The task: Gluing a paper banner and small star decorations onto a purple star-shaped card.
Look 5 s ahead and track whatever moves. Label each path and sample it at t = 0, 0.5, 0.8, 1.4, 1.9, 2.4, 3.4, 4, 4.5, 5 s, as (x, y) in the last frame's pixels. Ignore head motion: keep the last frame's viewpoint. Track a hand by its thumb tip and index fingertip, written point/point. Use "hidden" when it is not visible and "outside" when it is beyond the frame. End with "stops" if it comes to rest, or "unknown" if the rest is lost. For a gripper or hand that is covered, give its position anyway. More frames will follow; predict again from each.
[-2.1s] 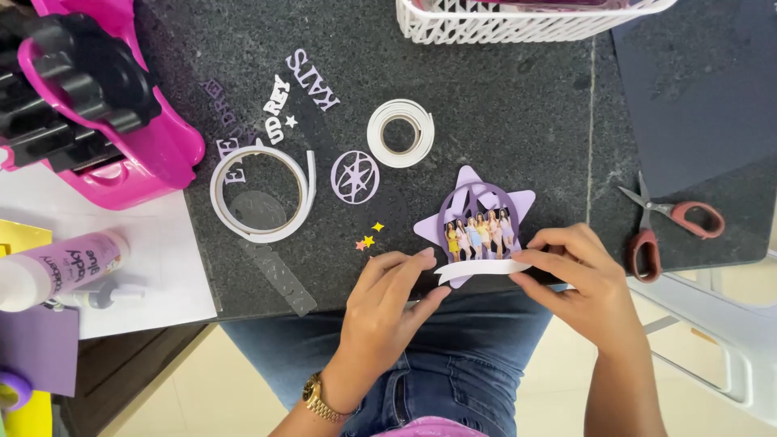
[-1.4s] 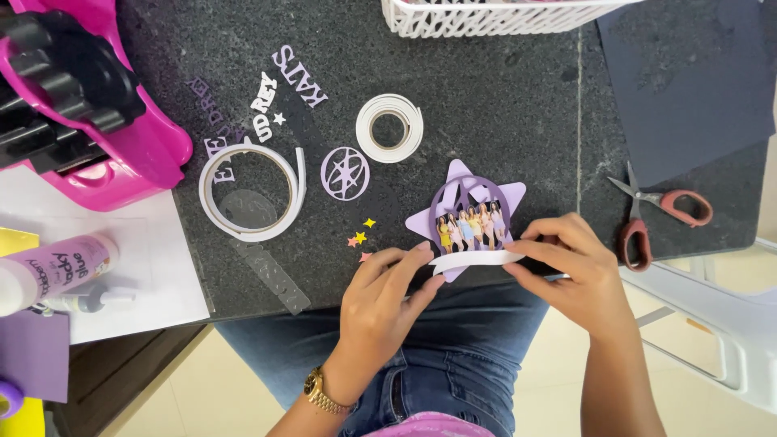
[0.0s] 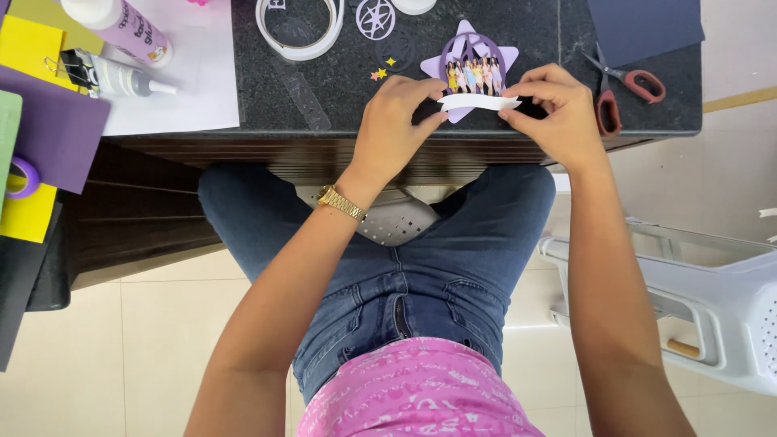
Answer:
white paper banner: (478, 101) (477, 101) (478, 101) (478, 101) (478, 96) (477, 95) outside outside outside outside
left hand: (444, 118)/(445, 85) (434, 124)/(440, 79) (436, 129)/(442, 77) (446, 119)/(450, 77) (445, 107)/(445, 72) (446, 104)/(445, 68) outside outside outside outside
right hand: (500, 111)/(502, 94) (499, 110)/(501, 94) (500, 110)/(501, 93) (500, 109)/(501, 92) (503, 108)/(512, 83) (514, 105)/(518, 80) (548, 87)/(544, 71) stops

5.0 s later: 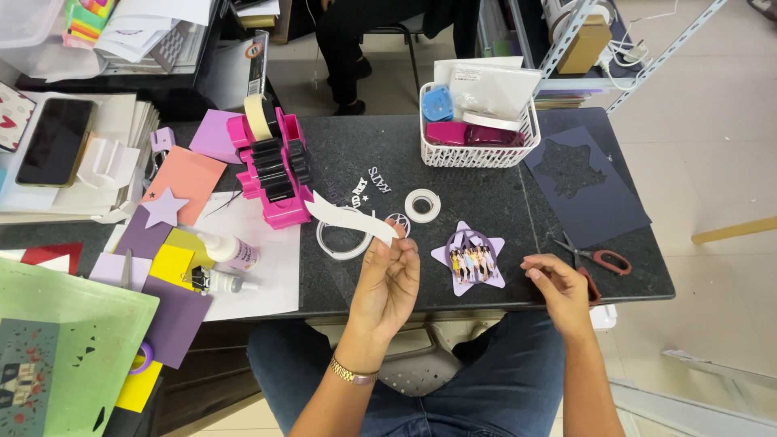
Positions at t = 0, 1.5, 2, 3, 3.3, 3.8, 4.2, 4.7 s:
white paper banner: (352, 220) (480, 295) (479, 286) (481, 278) stops
left hand: (383, 243)/(395, 219) (453, 304)/(451, 288) (453, 294)/(451, 282) (457, 284)/(454, 273) (457, 280)/(460, 276) (457, 280)/(461, 278) (456, 280)/(456, 268) (459, 282)/(456, 267)
right hand: (532, 269)/(526, 260) (511, 302)/(508, 288) (510, 290)/(505, 284) (507, 283)/(505, 269) (505, 282)/(502, 271) (504, 280)/(500, 271) (507, 277)/(504, 267) (508, 278)/(506, 265)

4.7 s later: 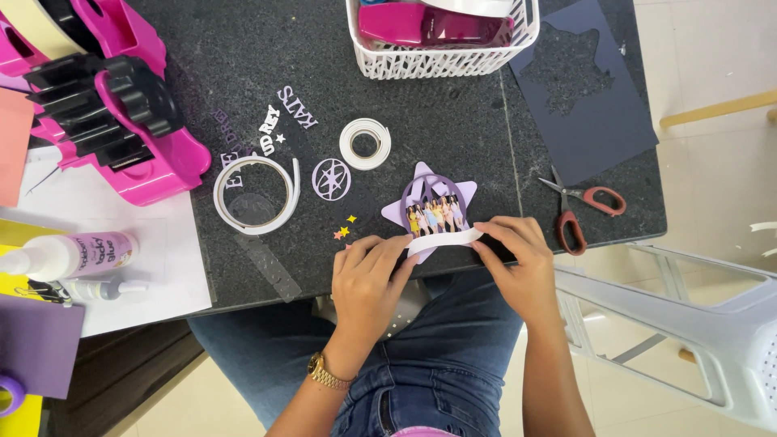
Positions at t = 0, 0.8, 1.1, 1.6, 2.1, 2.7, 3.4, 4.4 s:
white paper banner: (444, 239) (445, 241) (443, 242) (439, 249) (431, 255) (407, 245) (402, 245) (523, 278)
purple star card with photo: (430, 209) (430, 209) (430, 209) (430, 209) (430, 209) (430, 209) (427, 212) (464, 260)
left hand: (415, 253)/(409, 237) (413, 253)/(406, 232) (408, 255)/(400, 238) (399, 267)/(391, 248) (390, 268)/(385, 252) (371, 260)/(361, 242) (368, 259)/(359, 242) (477, 277)/(483, 255)
right hand: (476, 240)/(475, 225) (478, 243)/(487, 216) (479, 244)/(486, 222) (491, 245)/(491, 229) (490, 248)/(490, 239) (465, 271)/(477, 240) (452, 256)/(462, 247) (503, 277)/(480, 263)

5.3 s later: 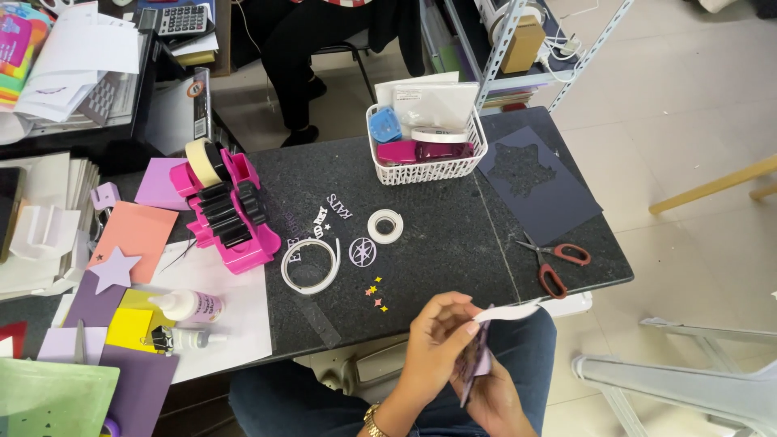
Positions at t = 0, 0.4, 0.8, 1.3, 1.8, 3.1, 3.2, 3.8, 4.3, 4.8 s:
white paper banner: (507, 312) (425, 282) (354, 279) (359, 279) (361, 280) (352, 281) stops
purple star card with photo: (477, 354) (460, 335) (479, 319) (525, 242) (543, 226) (435, 182) (438, 183) (460, 193) (460, 201) (463, 220)
left hand: (475, 325)/(470, 303) (412, 305)/(404, 285) (331, 301)/(321, 289) (337, 302)/(330, 289) (337, 303)/(329, 291) (330, 306)/(322, 296) stops
right hand: (478, 344)/(462, 333) (476, 339)/(467, 319) (491, 321)/(482, 308) (543, 239)/(538, 231) (556, 219)/(559, 216) (475, 193)/(472, 195) (478, 195)/(479, 200) (494, 206)/(495, 209) (494, 214)/(489, 190) (499, 220)/(481, 190)

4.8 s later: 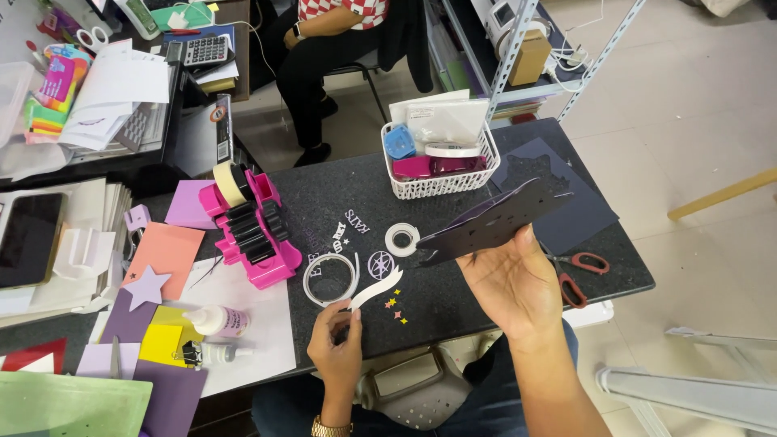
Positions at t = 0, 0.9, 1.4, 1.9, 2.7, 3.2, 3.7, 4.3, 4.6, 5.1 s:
white paper banner: (376, 289) (467, 278) (481, 269) stops
purple star card with photo: (490, 225) (570, 247) (514, 273) (432, 285) (440, 315) (433, 316) (340, 320) (324, 368) (329, 366) (422, 296)
left hand: (354, 313)/(347, 304) (447, 287)/(453, 284) (416, 327)/(400, 267) (438, 327)/(437, 326) (439, 335)/(429, 323) (428, 327)/(415, 314) (336, 333)/(326, 317) (318, 387)/(304, 372) (320, 384)/(309, 371) (411, 308)/(399, 281)
right hand: (526, 224)/(506, 196) (602, 263)/(592, 255) (571, 300)/(564, 284) (449, 344)/(444, 352) (453, 324)/(464, 286) (485, 313)/(473, 292) (498, 290)/(492, 277) (415, 257)/(408, 239) (410, 259)/(404, 242) (478, 174)/(482, 147)

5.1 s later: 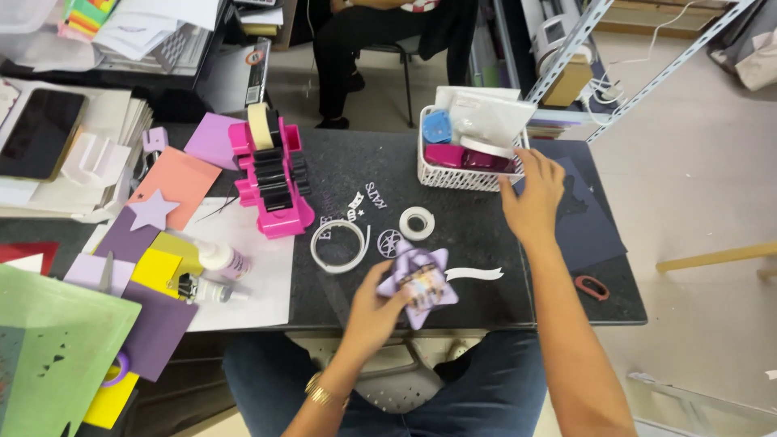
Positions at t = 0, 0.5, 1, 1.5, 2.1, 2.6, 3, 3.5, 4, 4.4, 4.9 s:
purple star card with photo: (418, 285) (474, 248) (472, 243) stops
large thin white tape roll: (488, 146) (517, 126) (525, 129) (506, 138) (511, 156) (552, 139) (585, 136) (595, 148) (587, 150) stops
magenta tape gun: (466, 158) (466, 158) (466, 158) (466, 158) (479, 170) (508, 158) (547, 143) (561, 145) stops
white plastic basket: (474, 152) (474, 152) (474, 152) (476, 153) (491, 160) stops
blue craft punch: (437, 126) (437, 126) (437, 126) (437, 126) (456, 131) (461, 137) (461, 156) (462, 177) stops
small wide white tape roll: hidden hidden hidden hidden hidden hidden (459, 151) (468, 155) (464, 160) (464, 152) (461, 171)
left hand: (408, 293)/(401, 264) (468, 253)/(456, 223) (468, 249)/(459, 208) (435, 162)/(432, 143) (450, 173)/(466, 147) (469, 169)/(464, 103) (495, 181)/(499, 187) (463, 140)/(473, 148) (454, 164)/(456, 151) (459, 152)/(455, 142) (473, 181)/(463, 155)
right hand: (503, 178)/(514, 151) (549, 128)/(545, 119) (552, 133)/(552, 122) (524, 145)/(520, 129) (498, 180)/(495, 160) (543, 164)/(546, 140) (576, 148)/(572, 139) (585, 157)/(581, 145) (576, 161)/(572, 148) stops

